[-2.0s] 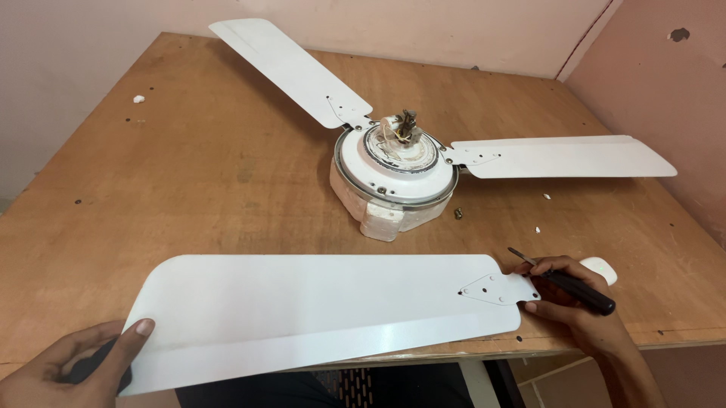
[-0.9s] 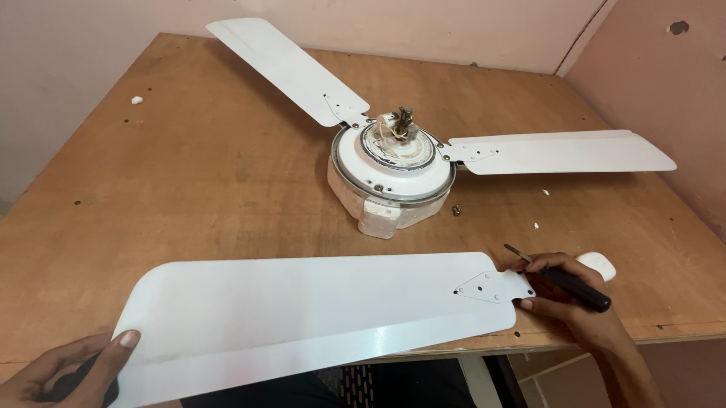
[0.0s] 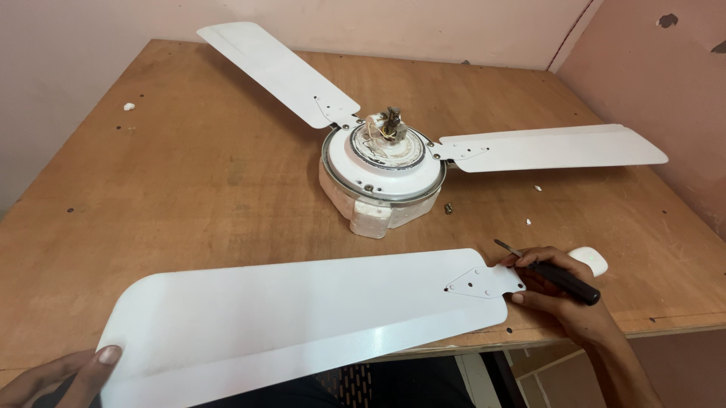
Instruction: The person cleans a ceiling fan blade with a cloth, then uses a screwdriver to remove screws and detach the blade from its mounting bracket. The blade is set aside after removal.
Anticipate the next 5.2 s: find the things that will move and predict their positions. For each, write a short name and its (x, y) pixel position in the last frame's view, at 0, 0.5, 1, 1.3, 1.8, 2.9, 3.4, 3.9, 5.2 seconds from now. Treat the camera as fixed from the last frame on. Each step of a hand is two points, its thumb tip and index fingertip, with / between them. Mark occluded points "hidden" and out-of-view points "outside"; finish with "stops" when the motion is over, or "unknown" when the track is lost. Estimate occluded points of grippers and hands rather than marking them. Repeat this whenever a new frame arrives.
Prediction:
detached white fan blade: (306, 318) (306, 320) (302, 324) (302, 325) (279, 328) (265, 329) (274, 321) (268, 319) (288, 282)
black-handled screwdriver: (551, 272) (547, 274) (548, 274) (549, 272) (538, 267) (531, 285) (564, 266) (558, 265) (534, 261)
dark cloth: (61, 392) (59, 396) (51, 399) hidden hidden hidden hidden outside (192, 362)
left hand: (114, 356)/(102, 368) (113, 359)/(104, 367) (106, 362)/(98, 370) (99, 364)/(94, 373) (77, 358)/(73, 364) (41, 372)/(54, 367) (35, 362)/(57, 352) (21, 344)/(55, 337) (198, 301)/(211, 306)
right hand: (515, 297)/(519, 270) (513, 298)/(515, 271) (513, 298)/(517, 270) (513, 298)/(517, 269) (506, 301)/(501, 264) (495, 315)/(498, 271) (538, 257)/(533, 250) (516, 266)/(534, 252) (496, 264)/(505, 256)

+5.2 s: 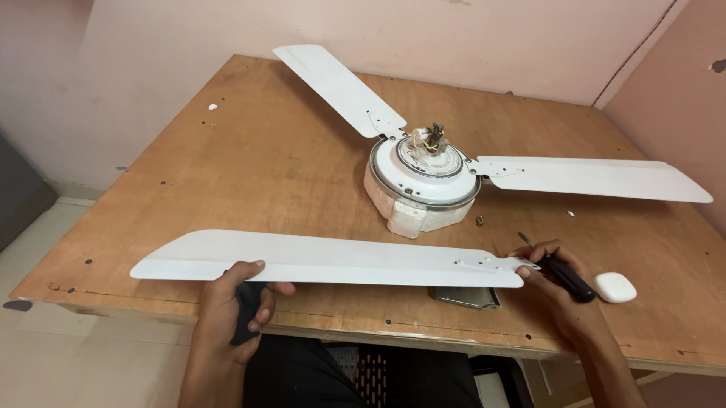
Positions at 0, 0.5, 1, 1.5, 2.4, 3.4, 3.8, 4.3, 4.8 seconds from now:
detached white fan blade: (329, 260) (323, 265) (319, 272) (313, 282) (317, 290) (317, 295) (315, 296) (311, 299) (309, 297)
black-handled screwdriver: (558, 270) (548, 273) (545, 275) (548, 276) (544, 277) (555, 265) (535, 272) stops
dark cloth: (246, 311) (242, 309) (243, 324) (244, 356) (264, 364) (266, 367) (266, 368) stops
left hand: (257, 261)/(265, 268) (253, 262)/(262, 271) (251, 274)/(263, 285) (253, 300)/(269, 310) (284, 315)/(281, 315) (283, 322)/(281, 324) stops
right hand: (520, 270)/(530, 263) (511, 274)/(519, 268) (506, 282)/(519, 271) (505, 294)/(521, 274) (501, 297)/(518, 278) (528, 269)/(526, 262) (508, 277)/(513, 275) (501, 278)/(504, 275) (504, 279)/(507, 275)

